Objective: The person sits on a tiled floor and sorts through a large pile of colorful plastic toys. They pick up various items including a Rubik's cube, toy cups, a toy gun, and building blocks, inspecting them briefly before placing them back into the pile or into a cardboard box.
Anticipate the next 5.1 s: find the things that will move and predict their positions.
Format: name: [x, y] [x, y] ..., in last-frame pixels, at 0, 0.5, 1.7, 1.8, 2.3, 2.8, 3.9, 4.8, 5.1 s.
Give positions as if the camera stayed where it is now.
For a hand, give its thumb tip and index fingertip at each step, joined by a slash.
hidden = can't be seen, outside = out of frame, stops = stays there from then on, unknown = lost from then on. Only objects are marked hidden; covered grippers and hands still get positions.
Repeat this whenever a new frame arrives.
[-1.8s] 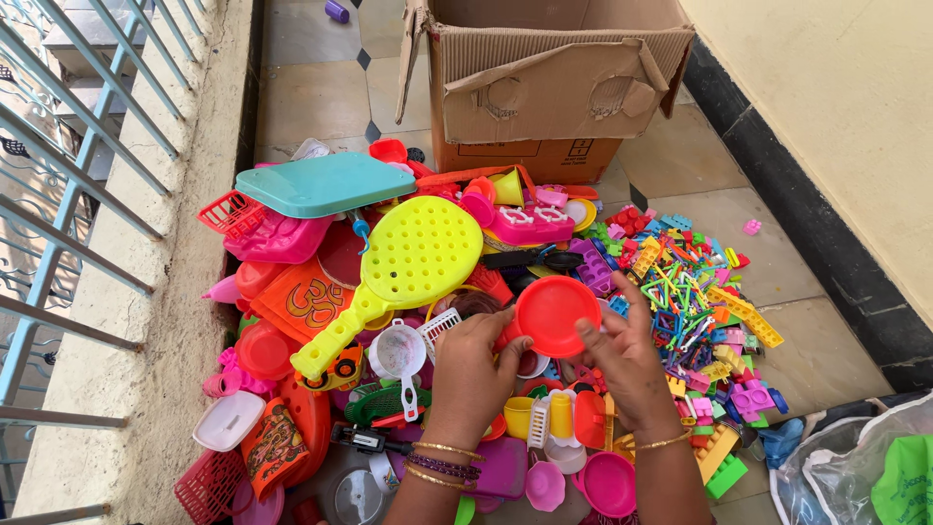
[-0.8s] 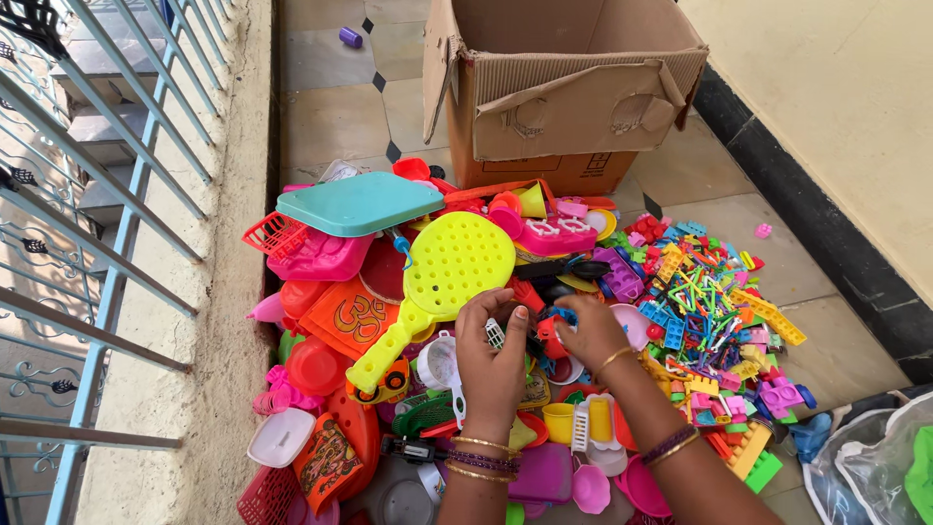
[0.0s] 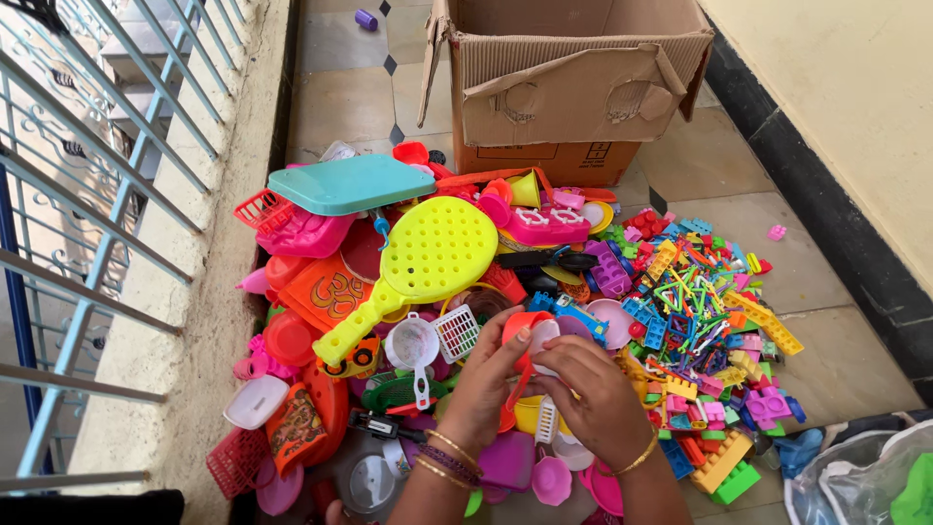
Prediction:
small red toy saucepan: [520, 332] [510, 328] [530, 361] [526, 358] [515, 351] [516, 347] hidden hidden hidden
white triangular plastic toy cup: [544, 340] [602, 318] [580, 351] [579, 351] [577, 345] [580, 317] [566, 337] [573, 348] [577, 352]
left hand: [519, 331]/[529, 314] [475, 322]/[512, 309] [561, 363]/[554, 348] [558, 361]/[550, 347] [550, 352]/[544, 340] [543, 343]/[501, 299] [533, 338]/[538, 333] [541, 342]/[539, 338] [540, 348]/[542, 342]
right hand: [538, 383]/[537, 358] [606, 336]/[623, 297] [586, 351]/[583, 321] [583, 350]/[582, 320] [574, 359]/[582, 327] [565, 348]/[585, 336] [566, 340]/[569, 317] [586, 331]/[574, 321] [586, 334]/[572, 324]

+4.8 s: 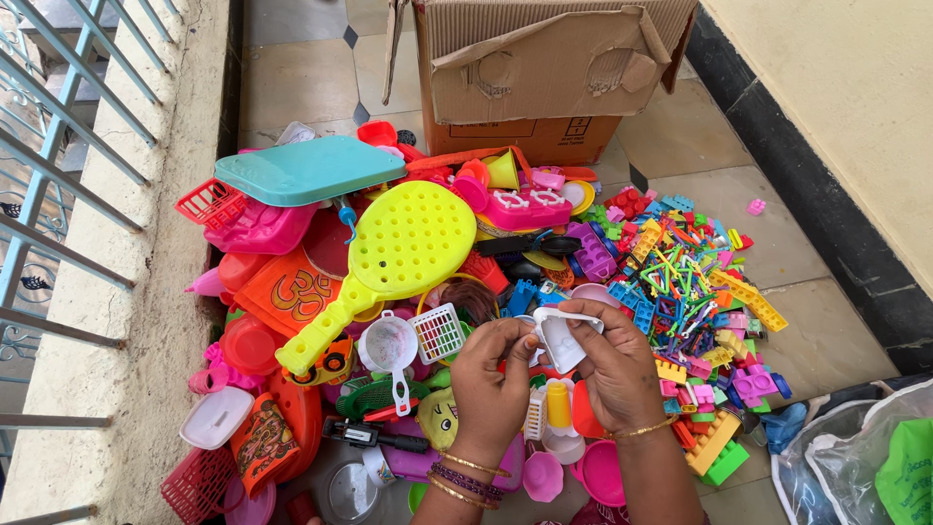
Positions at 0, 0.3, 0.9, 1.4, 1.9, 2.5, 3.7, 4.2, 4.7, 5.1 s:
white triangular plastic toy cup: [566, 337] [570, 341] [576, 334] [561, 337] [557, 341] [557, 346] [564, 348] [559, 351] [563, 357] [565, 359]
left hand: [532, 336]/[530, 332] [531, 342]/[533, 336] [550, 349]/[541, 319] [532, 338]/[529, 324] [530, 339]/[523, 333] [529, 339]/[519, 336] [532, 345]/[538, 328] [517, 345]/[524, 331] [522, 342]/[526, 333] [526, 341]/[530, 337]
right hand: [578, 319]/[564, 308] [578, 322]/[562, 312] [589, 318]/[575, 304] [571, 322]/[553, 308] [567, 325]/[551, 311] [567, 331]/[550, 318] [567, 332]/[551, 320] [561, 336]/[544, 324] [567, 339]/[551, 328] [568, 341]/[550, 332]

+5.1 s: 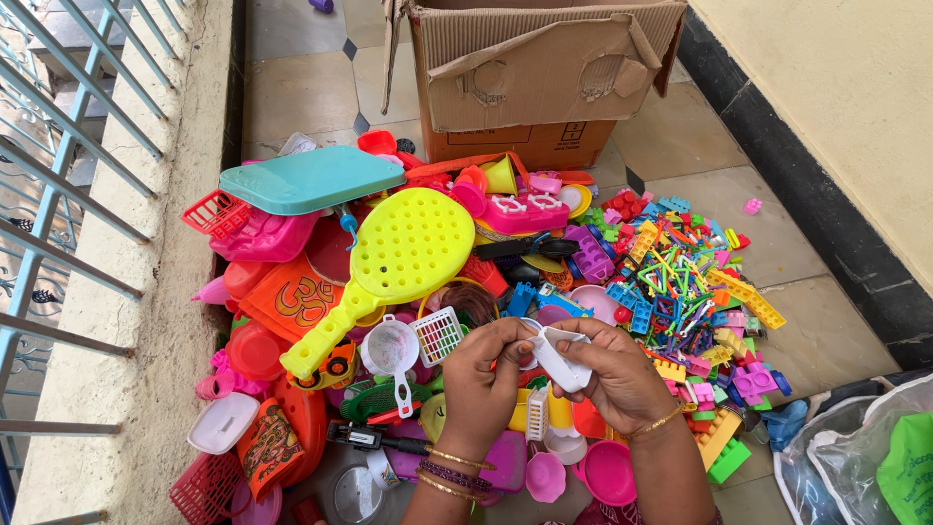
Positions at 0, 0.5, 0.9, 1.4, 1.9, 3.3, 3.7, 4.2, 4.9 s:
white triangular plastic toy cup: [563, 357] [565, 359] [571, 335] [560, 339] [559, 339] [587, 330] [581, 338] [554, 356] [546, 248]
left hand: [524, 340]/[527, 336] [525, 340]/[533, 341] [521, 333]/[516, 320] [541, 343]/[530, 331] [547, 348]/[536, 334] [569, 373]/[572, 331] [561, 349]/[526, 314] [553, 350]/[547, 319] [457, 313]/[452, 303]
right hand: [566, 341]/[549, 332] [571, 345]/[555, 334] [581, 319]/[560, 313] [567, 325]/[551, 307] [568, 326]/[551, 310] [591, 317]/[586, 309] [586, 318]/[574, 310] [559, 334]/[549, 322] [558, 245]/[542, 233]

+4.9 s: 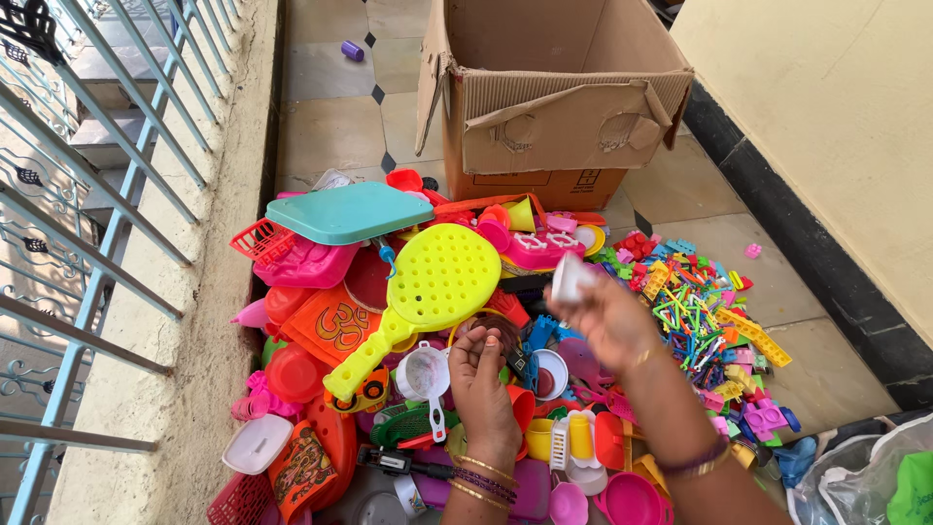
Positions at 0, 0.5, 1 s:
small red toy saucepan: [519, 407] [519, 407] [522, 384]
right hand: [585, 277]/[569, 265] [520, 321]/[515, 304] [513, 411]/[538, 366]

